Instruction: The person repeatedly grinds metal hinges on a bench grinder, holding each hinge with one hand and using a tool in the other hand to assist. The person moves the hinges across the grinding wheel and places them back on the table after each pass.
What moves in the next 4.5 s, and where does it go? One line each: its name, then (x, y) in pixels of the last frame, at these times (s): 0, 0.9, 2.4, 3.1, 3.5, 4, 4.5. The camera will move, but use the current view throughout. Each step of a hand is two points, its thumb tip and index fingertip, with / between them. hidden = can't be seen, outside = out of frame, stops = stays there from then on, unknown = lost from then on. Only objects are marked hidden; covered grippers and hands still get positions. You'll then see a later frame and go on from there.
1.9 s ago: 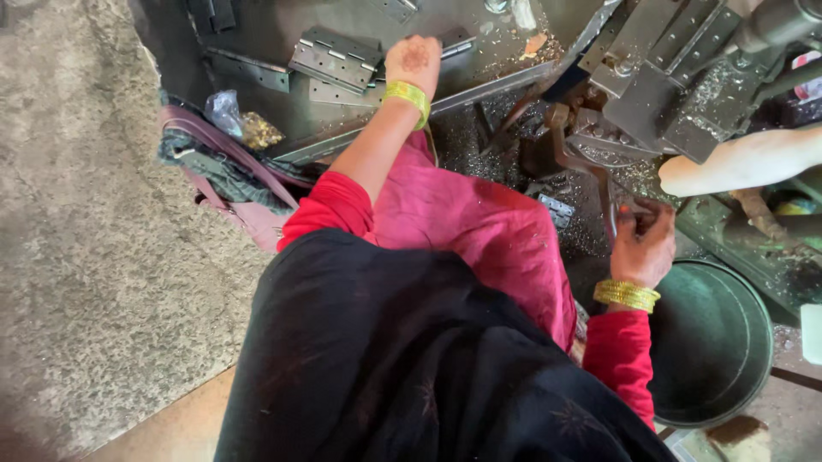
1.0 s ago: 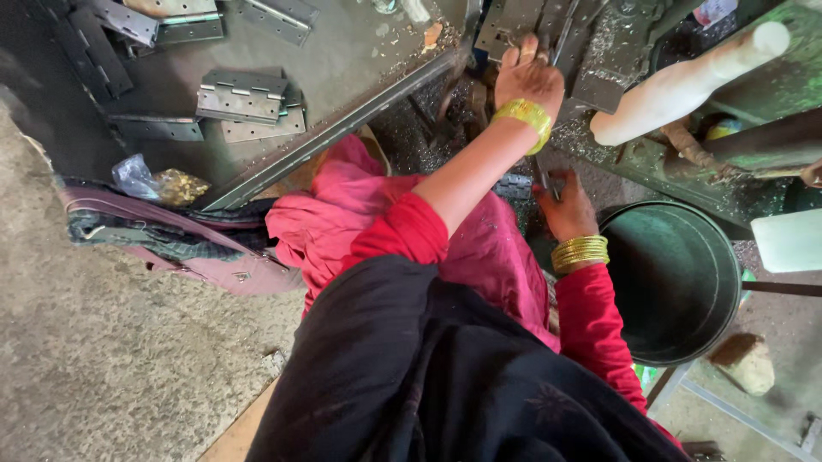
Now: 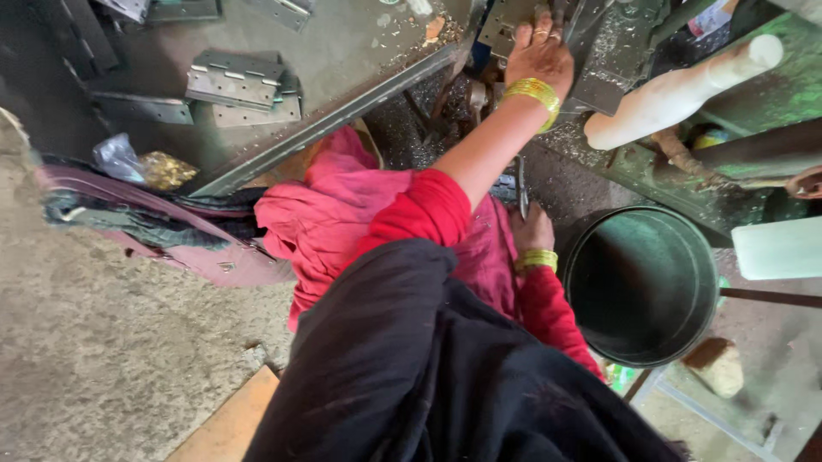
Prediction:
steel butt hinge: (560, 18) outside (553, 41) (561, 26) (565, 14) hidden hidden
steel butt hinge: (234, 81) (234, 81) (234, 81) (234, 81) (234, 81) (234, 81) (245, 60)
bent metal lever handle: (521, 167) (517, 168) (522, 165) (521, 164) (517, 168) (518, 186) (527, 135)
left hand: (553, 61)/(554, 42) (557, 34)/(556, 21) (530, 94)/(527, 88) (551, 68)/(544, 68) (542, 70)/(546, 57) (528, 17)/(533, 12) (234, 75)/(241, 36)
right hand: (516, 201)/(530, 207) (507, 210)/(520, 210) (514, 199)/(527, 202) (511, 201)/(524, 206) (509, 205)/(520, 208) (506, 202)/(517, 206) (572, 158)/(594, 151)

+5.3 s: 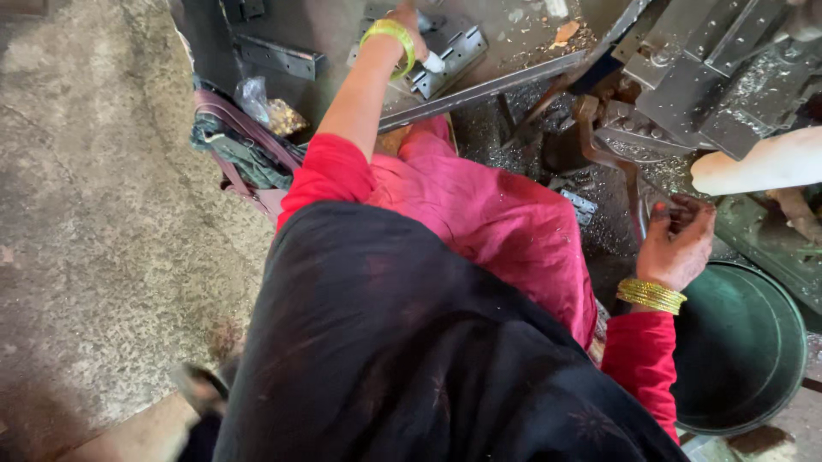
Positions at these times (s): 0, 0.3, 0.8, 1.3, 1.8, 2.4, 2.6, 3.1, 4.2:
steel butt hinge: (401, 23) (404, 22) (397, 18) (402, 15) (531, 4) (692, 87) (684, 89) (688, 64) (719, 23)
bent metal lever handle: (629, 167) (629, 166) (629, 166) (628, 162) (631, 161) (633, 176) (632, 179) (605, 189) (608, 188)
left hand: (431, 58)/(419, 16) (429, 49)/(410, 14) (418, 39)/(404, 23) (426, 29)/(407, 13) (535, 29)/(531, 4) (648, 138)/(658, 118) (647, 124)/(646, 114) (661, 103)/(660, 105) (688, 67)/(696, 43)
right hand: (660, 205)/(677, 203) (654, 205)/(677, 196) (651, 199)/(673, 192) (652, 198)/(673, 186) (642, 195)/(673, 184) (638, 207)/(658, 194) (633, 206)/(652, 199) (592, 221)/(600, 225) (595, 221)/(611, 228)

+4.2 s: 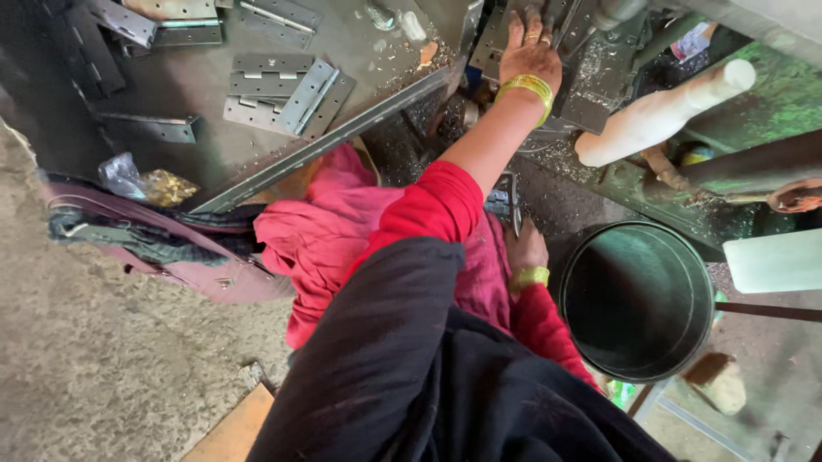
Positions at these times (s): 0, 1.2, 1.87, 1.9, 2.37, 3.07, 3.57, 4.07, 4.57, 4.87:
steel butt hinge: (555, 26) (557, 38) (547, 62) (547, 58) (550, 46) (554, 29) (556, 11) hidden hidden hidden
steel butt hinge: (317, 99) (317, 99) (317, 99) (317, 99) (317, 99) (317, 99) (317, 99) (296, 86) (324, 91) (517, 87)
bent metal lever handle: (512, 184) (535, 184) (510, 184) (514, 181) (515, 174) (512, 180) (515, 201) (518, 158) stops
left hand: (543, 66)/(544, 44) (545, 106)/(547, 90) (524, 104)/(523, 99) (524, 104)/(523, 100) (534, 90)/(527, 90) (533, 65)/(535, 44) (544, 55)/(543, 39) (307, 82)/(298, 67) (341, 83)/(343, 78) (497, 94)/(509, 67)
right hand: (510, 216)/(526, 218) (541, 184)/(576, 164) (508, 217)/(519, 221) (511, 216)/(523, 220) (502, 216)/(517, 222) (507, 217)/(519, 221) (501, 216)/(514, 223) (527, 202)/(544, 197) stops

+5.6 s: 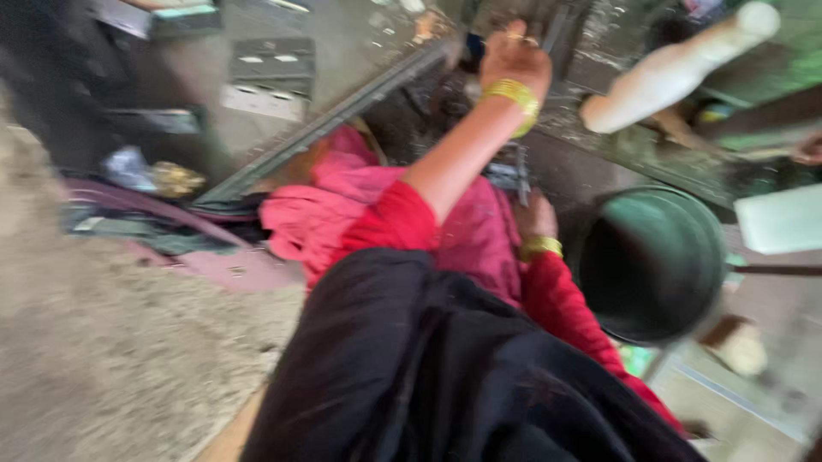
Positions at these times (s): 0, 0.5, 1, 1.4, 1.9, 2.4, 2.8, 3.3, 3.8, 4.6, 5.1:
steel butt hinge: (552, 32) (554, 23) outside outside outside (574, 18) (547, 34) (552, 11) outside hidden hidden
bent metal lever handle: (520, 159) (519, 155) (526, 143) (523, 150) (524, 149) (542, 156) (528, 135) (527, 144) (533, 143) (534, 176) (525, 140)
left hand: (534, 63)/(533, 48) (530, 74)/(526, 71) (547, 46)/(540, 50) (544, 45)/(543, 29) (541, 42)/(544, 10) (561, 31)/(566, 23) (530, 84)/(528, 72) (535, 58)/(526, 66) (536, 55)/(536, 50) unknown
right hand: (510, 194)/(526, 195) (520, 187)/(531, 191) (521, 185)/(534, 190) (516, 190)/(532, 195) (532, 186)/(563, 172) (559, 155)/(578, 144) (529, 166)/(549, 159) (529, 190)/(541, 190) (526, 191)/(531, 191) (523, 188)/(538, 193) (525, 185)/(543, 184)

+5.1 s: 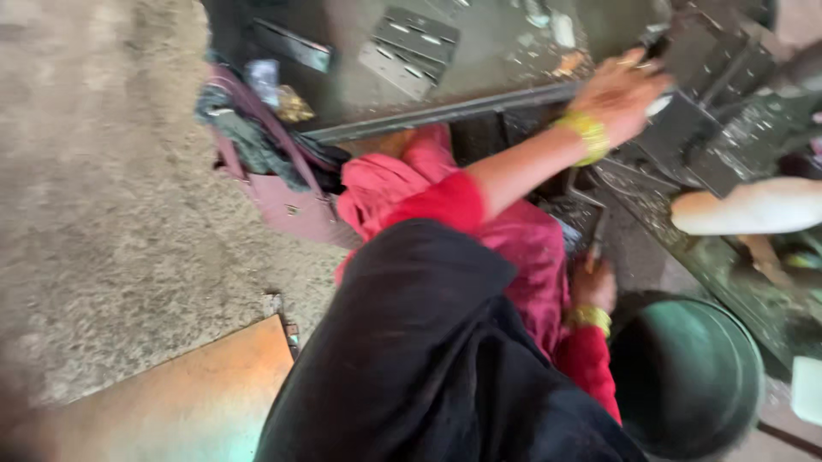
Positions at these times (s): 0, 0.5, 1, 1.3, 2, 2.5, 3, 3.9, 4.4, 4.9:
steel butt hinge: (416, 36) (445, 19) (617, 111) (689, 115) (702, 105) (703, 104) (709, 92) (689, 136) (684, 123) (693, 114)
bent metal lever handle: (601, 209) (619, 200) (618, 198) (620, 220) (608, 215) (589, 225) (591, 218) (627, 203) (615, 217) (587, 222)
left hand: (641, 89)/(658, 79) (435, 41)/(428, 15) (582, 92)/(596, 74) (637, 165)/(639, 155) (652, 142)/(643, 143) (660, 138)/(650, 132) (673, 129)/(671, 117) (647, 163)/(669, 152) (656, 168)/(653, 159) (657, 149)/(652, 147)
right hand: (582, 251)/(598, 257) (653, 242)/(669, 240) (635, 239)/(664, 234) (615, 234)/(635, 231) (583, 254)/(592, 261) (574, 248)/(585, 256) (573, 248)/(584, 256) (668, 226)/(705, 220) (610, 231)/(629, 230) (571, 251)/(580, 256)

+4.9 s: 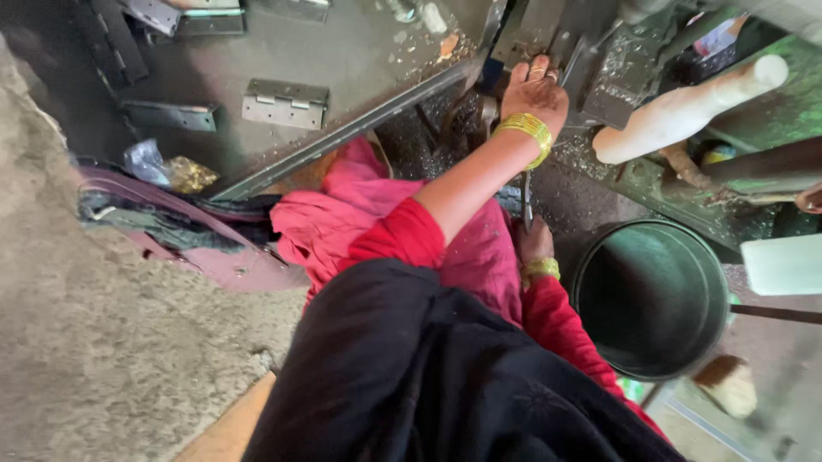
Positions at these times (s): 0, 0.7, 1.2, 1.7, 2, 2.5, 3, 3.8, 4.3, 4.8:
steel butt hinge: (570, 58) (585, 29) (576, 33) (578, 30) (589, 12) hidden hidden (585, 8) outside hidden
bent metal lever handle: (527, 182) (533, 182) (530, 178) (528, 179) (533, 205) hidden hidden (537, 174) (531, 208) (531, 200)
left hand: (557, 98)/(554, 96) (566, 77)/(561, 69) (557, 68)/(555, 56) (557, 61)/(558, 48) (583, 25)/(576, 11) (578, 32)/(574, 19) (573, 32)/(567, 9) (572, 44)/(566, 26) (574, 34)/(567, 19) (568, 35)/(561, 15)

